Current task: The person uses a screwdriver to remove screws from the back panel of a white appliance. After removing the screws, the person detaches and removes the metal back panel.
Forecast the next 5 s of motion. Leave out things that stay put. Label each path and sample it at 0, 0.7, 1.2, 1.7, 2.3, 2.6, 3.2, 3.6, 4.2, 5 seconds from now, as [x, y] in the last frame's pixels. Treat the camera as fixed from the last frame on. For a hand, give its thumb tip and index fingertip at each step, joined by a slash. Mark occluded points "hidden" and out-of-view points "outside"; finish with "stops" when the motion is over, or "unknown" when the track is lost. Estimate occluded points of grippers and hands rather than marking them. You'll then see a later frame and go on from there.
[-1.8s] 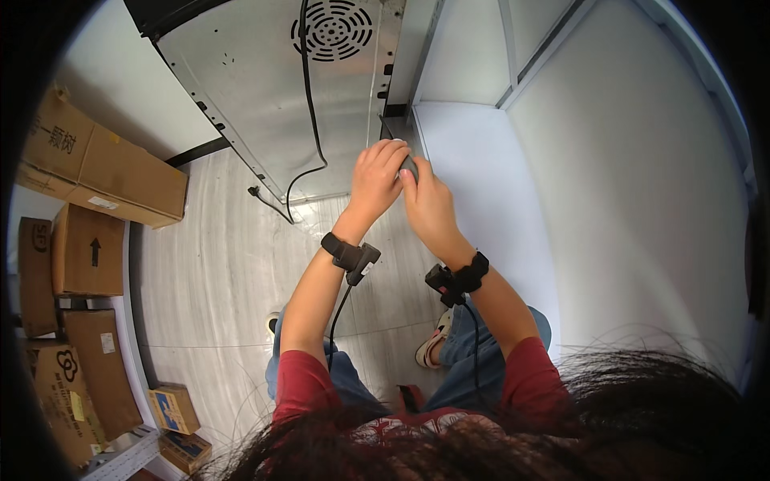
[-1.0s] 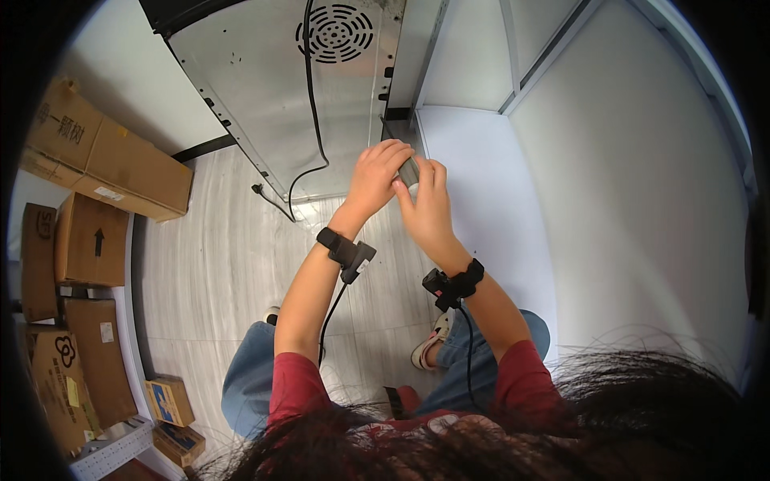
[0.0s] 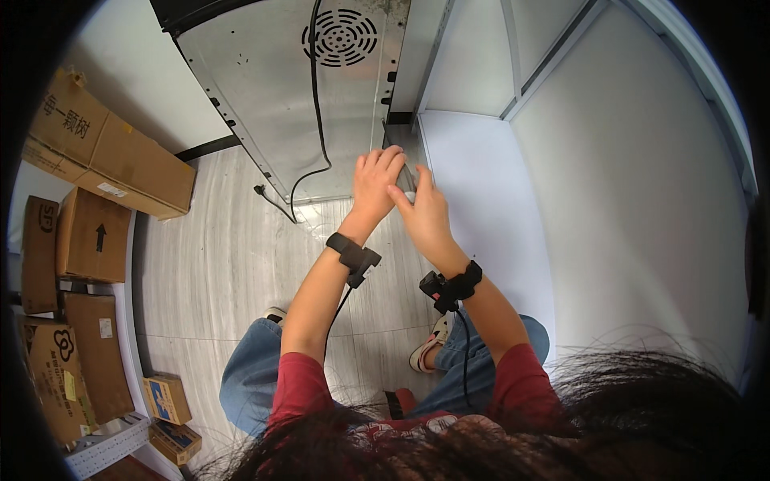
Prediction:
gray and white screwdriver: [404, 173] [405, 173] [403, 166] [407, 162] [412, 154] [410, 156] [400, 171] [392, 192] [390, 199] [391, 202]
left hand: [401, 174]/[405, 158] [398, 176]/[406, 158] [395, 172]/[403, 151] [383, 151]/[383, 133] [383, 124]/[374, 127] [383, 123]/[375, 129] [365, 156]/[363, 155] [369, 193]/[369, 194] [379, 206]/[386, 207] [391, 198]/[385, 210]
right hand: [397, 184]/[415, 168] [398, 190]/[416, 171] [401, 189]/[415, 170] [413, 192]/[425, 170] [421, 187]/[433, 164] [418, 188]/[431, 167] [407, 199]/[418, 179] [392, 216]/[407, 197] [389, 226]/[402, 206] [387, 226]/[402, 208]

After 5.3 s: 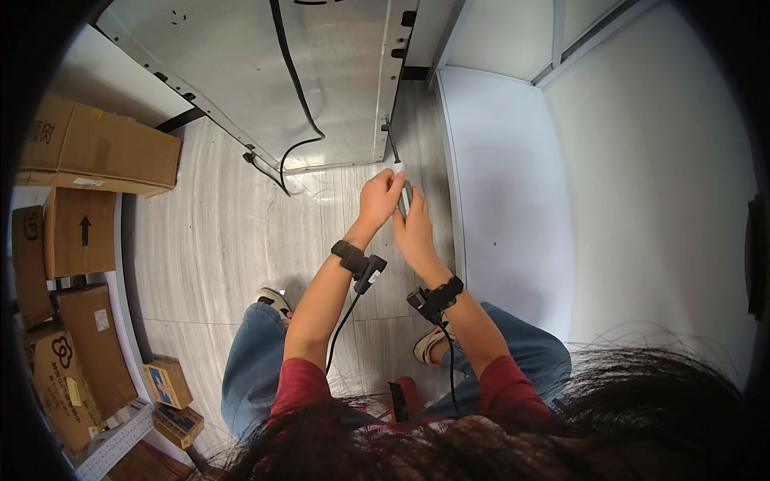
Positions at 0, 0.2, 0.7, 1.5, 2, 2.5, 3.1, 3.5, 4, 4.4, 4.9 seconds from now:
gray and white screwdriver: [402, 178] [403, 177] [403, 178] [406, 177] [404, 168] [404, 173] [406, 170] [404, 171] [409, 173] [417, 168] [418, 174]
left hand: [401, 173]/[393, 187] [403, 172]/[395, 186] [402, 172]/[394, 186] [405, 173]/[397, 186] [393, 183]/[411, 162] [401, 179]/[411, 156] [399, 171]/[410, 146] [402, 168]/[405, 145] [401, 174]/[411, 154] [408, 173]/[420, 154] [410, 170]/[411, 161]

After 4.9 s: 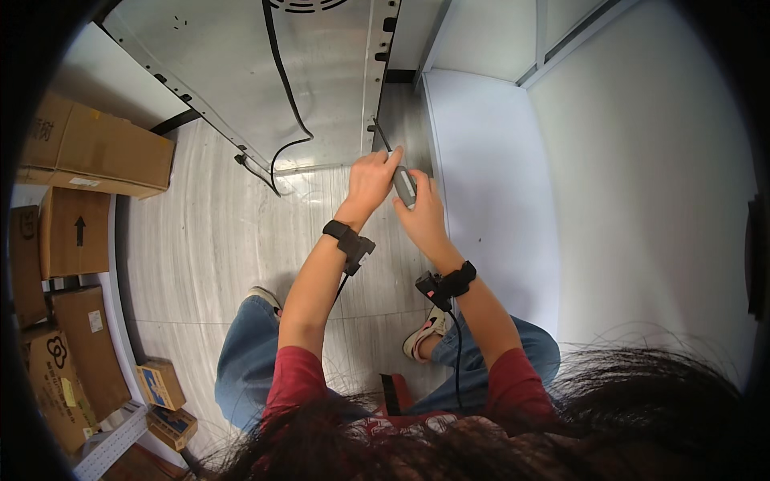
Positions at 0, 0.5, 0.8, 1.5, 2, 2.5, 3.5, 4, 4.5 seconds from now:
gray and white screwdriver: [398, 171] [393, 165] [394, 174] [397, 159] [393, 170] [390, 170] [392, 164] [391, 168] [376, 191]
left hand: [391, 168]/[392, 159] [380, 165]/[388, 149] [384, 170]/[394, 156] [376, 123]/[368, 126] [371, 122]/[365, 128] [373, 121]/[365, 130] [371, 122]/[365, 130] [363, 134]/[359, 141] [344, 163]/[339, 172]
right hand: [396, 192]/[414, 172] [397, 190]/[412, 172] [397, 197]/[409, 181] [395, 186]/[407, 171] [391, 196]/[401, 183] [390, 196]/[399, 182] [394, 188]/[403, 177] [393, 194]/[402, 182] [374, 219]/[387, 206]

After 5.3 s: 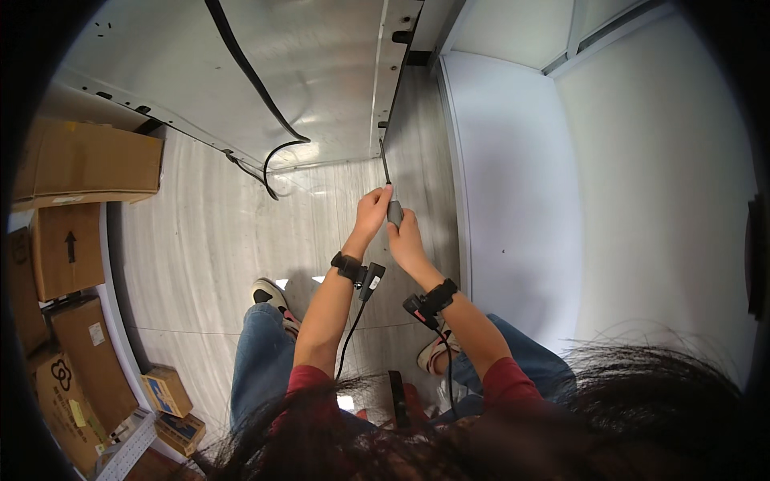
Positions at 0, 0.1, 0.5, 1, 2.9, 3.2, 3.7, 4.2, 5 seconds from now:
left hand: [388, 185]/[389, 201] [392, 187]/[390, 203] [391, 190]/[387, 205] [393, 189]/[388, 205] [389, 206]/[403, 186] [383, 204]/[399, 181] [389, 201]/[399, 174] [393, 198]/[406, 174] [386, 197]/[398, 174]
right hand: [390, 223]/[399, 212] [391, 221]/[400, 210] [390, 224]/[399, 212] [390, 224]/[401, 210] [403, 217]/[406, 209] [392, 222]/[399, 211] [394, 222]/[406, 204] [400, 220]/[412, 203] [388, 223]/[402, 207]

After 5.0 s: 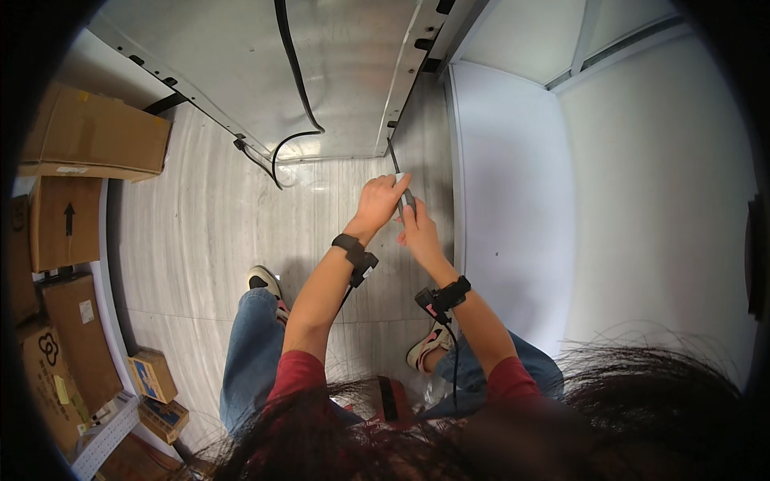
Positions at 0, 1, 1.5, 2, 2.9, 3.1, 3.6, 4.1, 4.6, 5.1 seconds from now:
left hand: [395, 193]/[408, 172] [386, 203]/[403, 187] [387, 207]/[404, 193] [390, 202]/[408, 186] [407, 193]/[389, 200] [404, 187]/[388, 200] [403, 195]/[386, 205] [401, 195]/[385, 209] [404, 192]/[390, 207] [406, 192]/[390, 206]

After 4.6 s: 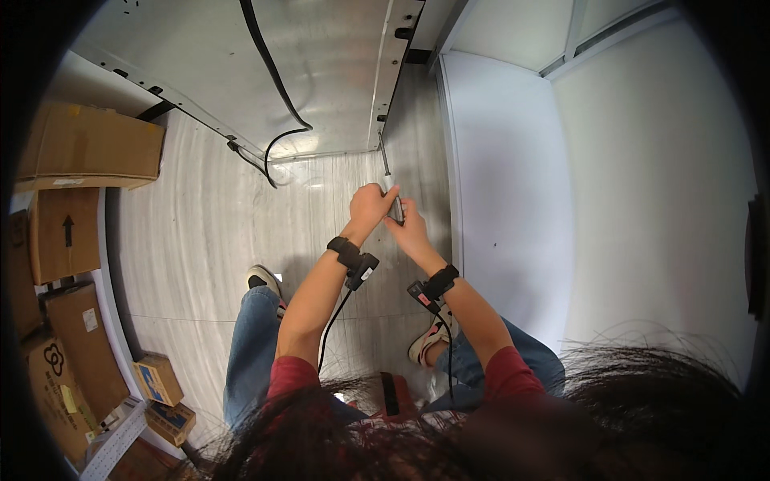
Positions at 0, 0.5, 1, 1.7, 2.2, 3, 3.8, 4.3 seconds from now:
left hand: [393, 186]/[380, 202] [395, 186]/[380, 201] [388, 181]/[375, 198] [393, 186]/[380, 199] [398, 184]/[383, 196] [386, 179]/[375, 189] [378, 137]/[372, 140] [354, 151]/[360, 156]
right hand: [386, 217]/[397, 202] [384, 217]/[390, 207] [381, 220]/[389, 204] [384, 223]/[394, 208] [390, 214]/[393, 206] [395, 225]/[405, 212] [401, 211]/[409, 206] [388, 223]/[396, 216]

